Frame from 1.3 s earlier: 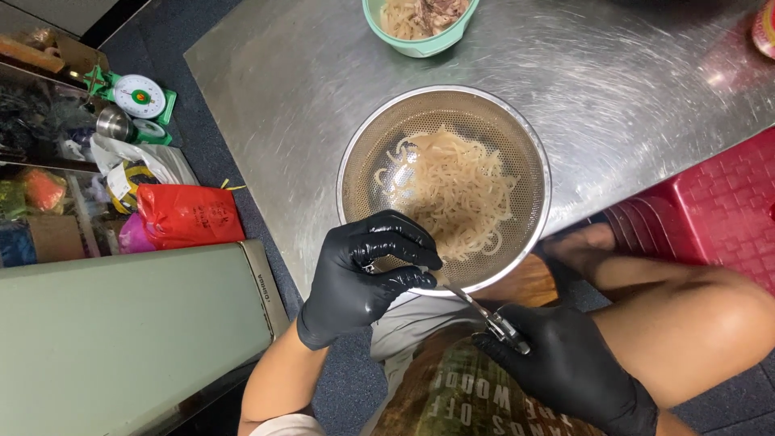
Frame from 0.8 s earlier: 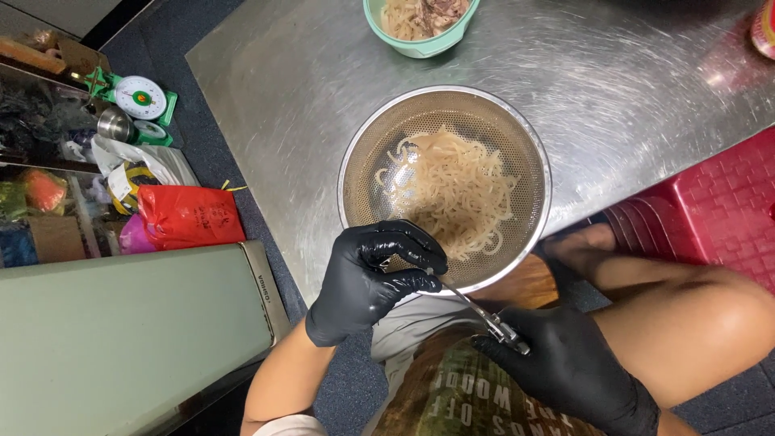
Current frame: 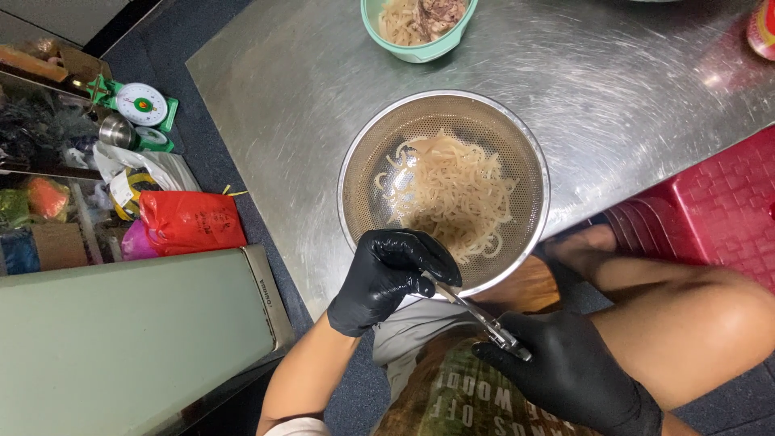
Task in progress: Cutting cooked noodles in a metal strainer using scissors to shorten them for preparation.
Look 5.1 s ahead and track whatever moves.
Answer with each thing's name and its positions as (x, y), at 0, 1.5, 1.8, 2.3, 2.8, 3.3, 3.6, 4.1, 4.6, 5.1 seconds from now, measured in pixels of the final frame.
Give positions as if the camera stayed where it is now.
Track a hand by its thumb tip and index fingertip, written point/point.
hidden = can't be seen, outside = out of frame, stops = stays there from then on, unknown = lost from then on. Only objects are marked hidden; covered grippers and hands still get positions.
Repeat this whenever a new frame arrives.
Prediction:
metal kitchen scissors: (487, 323) (560, 255) (630, 206) (625, 200) (486, 213) (508, 234) (535, 236) (523, 277) (524, 281) (521, 286)
flat beige noodle sheet: hidden (435, 152) (438, 148) (404, 163) (440, 222) (461, 242) (445, 238) (449, 264) (446, 279) (433, 261)
left hand: (436, 287)/(445, 277) (386, 185)/(399, 166) (406, 156)/(417, 146) (387, 151)/(388, 148) (432, 247)/(414, 239) (480, 249)/(468, 216) (459, 230)/(452, 239) (456, 256)/(451, 235) (466, 267)/(449, 254) (464, 257)/(462, 263)
right hand: (484, 347)/(490, 342) (561, 273)/(547, 292) (625, 220)/(598, 239) (584, 216)/(562, 201) (458, 231)/(492, 234) (482, 243)/(499, 259) (506, 261)/(520, 271) (514, 296)/(534, 294) (513, 291)/(533, 289) (508, 297)/(528, 295)

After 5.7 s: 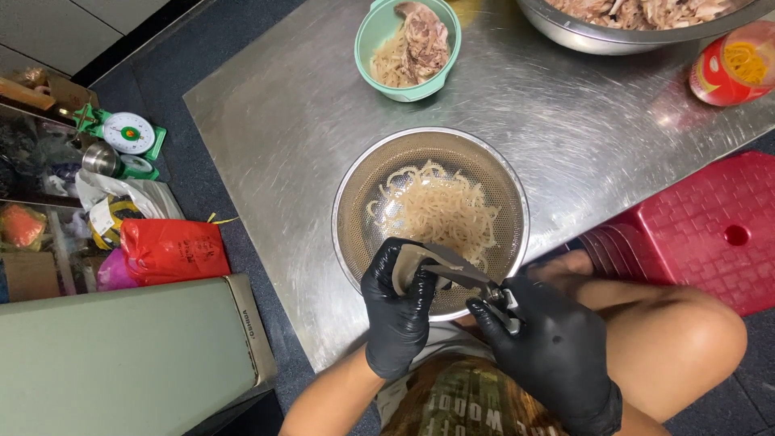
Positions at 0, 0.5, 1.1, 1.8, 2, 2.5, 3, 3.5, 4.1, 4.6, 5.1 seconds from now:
flat beige noodle sheet: (408, 264) (424, 262) (436, 274) (411, 260) (414, 265) (412, 266) (410, 259) (422, 261) (435, 269) (430, 266) (412, 264)
left hand: (435, 256)/(435, 260) (445, 269)/(449, 277) (456, 267)/(466, 272) (423, 251)/(437, 255) (426, 260)/(436, 254) (428, 257)/(440, 259) (433, 254)/(438, 257) (433, 262)/(462, 273) (448, 267)/(469, 274) (444, 271)/(448, 280) (433, 257)/(438, 259)

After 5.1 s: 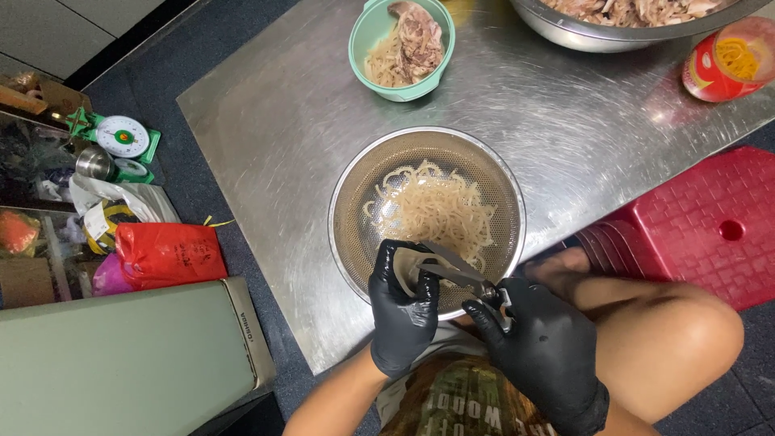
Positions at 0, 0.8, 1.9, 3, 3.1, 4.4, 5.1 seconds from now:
flat beige noodle sheet: (408, 265) (409, 267) (416, 260) (427, 269) (429, 269) (417, 266) (426, 272)
left hand: (429, 258)/(434, 259) (429, 267)/(439, 264) (425, 260)/(438, 271) (437, 269)/(439, 300) (437, 269)/(436, 298) (427, 267)/(448, 266) (437, 272)/(440, 299)

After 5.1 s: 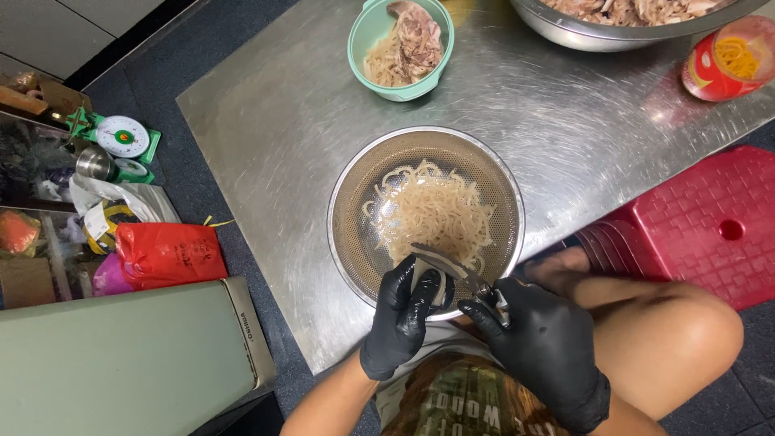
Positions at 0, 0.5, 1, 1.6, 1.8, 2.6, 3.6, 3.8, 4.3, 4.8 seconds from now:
flat beige noodle sheet: (425, 271) (412, 262) (405, 263) (414, 262) (406, 261) (421, 269) (410, 262) stops
left hand: (436, 272)/(439, 299) (432, 263)/(440, 259) (426, 260)/(424, 265) (441, 274)/(436, 263) (425, 262)/(426, 269) (428, 284)/(419, 245) (420, 271)/(436, 264) (416, 266)/(431, 269) (428, 274)/(437, 267) (424, 270)/(434, 283)

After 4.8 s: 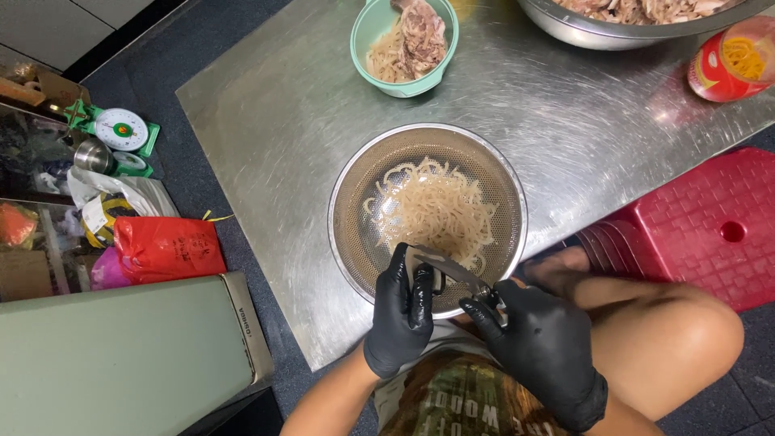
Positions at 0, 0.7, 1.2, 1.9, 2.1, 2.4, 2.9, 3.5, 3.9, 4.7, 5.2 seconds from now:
flat beige noodle sheet: (418, 262) (428, 270) (406, 266) (407, 263) (412, 265) (415, 265) (421, 270) (410, 268) (404, 264) (417, 268) (429, 277)
left hand: (427, 269)/(437, 282) (433, 276)/(453, 254) (428, 267)/(420, 271) (430, 269)/(436, 270) (434, 274)/(442, 272) (421, 272)/(434, 276) (429, 275)/(446, 289) (434, 268)/(437, 264) (434, 266)/(433, 258) (436, 291)/(410, 244) (428, 282)/(458, 277)
right hand: (468, 300)/(497, 312) (472, 301)/(490, 309) (464, 303)/(492, 310) (463, 305)/(493, 308) (468, 303)/(495, 310) (469, 303)/(498, 311) (469, 303)/(497, 312) (477, 300)/(493, 289) (470, 296)/(494, 301) (466, 304)/(495, 309) (461, 303)/(489, 306)

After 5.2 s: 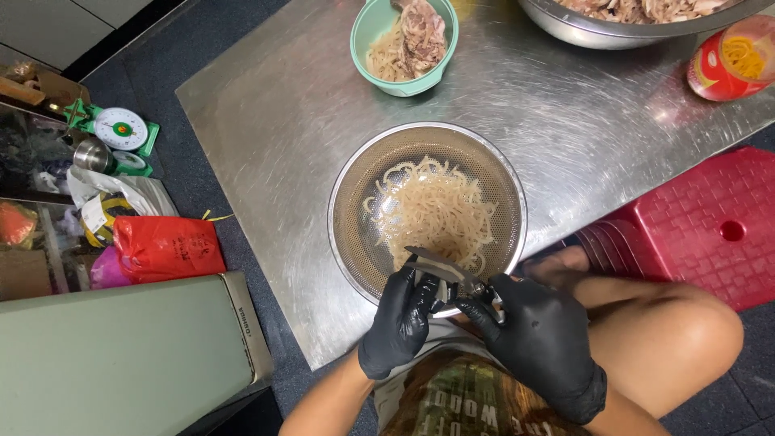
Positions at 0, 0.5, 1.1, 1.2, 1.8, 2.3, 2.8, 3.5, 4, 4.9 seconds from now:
flat beige noodle sheet: (429, 275) (399, 262) (401, 262) (401, 262) (413, 266) (425, 269) (394, 256) (394, 266) (397, 271) (408, 263)
left hand: (427, 280)/(458, 275) (424, 267)/(417, 241) (426, 269)/(426, 264) (429, 265)/(428, 261) (438, 273)/(439, 264) (428, 274)/(440, 271) (409, 255)/(409, 250) (414, 265)/(414, 254) (415, 268)/(421, 257) (419, 271)/(425, 264)
right hand: (461, 301)/(489, 304) (474, 298)/(492, 300) (468, 292)/(495, 300) (469, 294)/(496, 304) (471, 298)/(497, 300) (461, 303)/(491, 309) (479, 294)/(493, 305) (469, 291)/(491, 305) stops

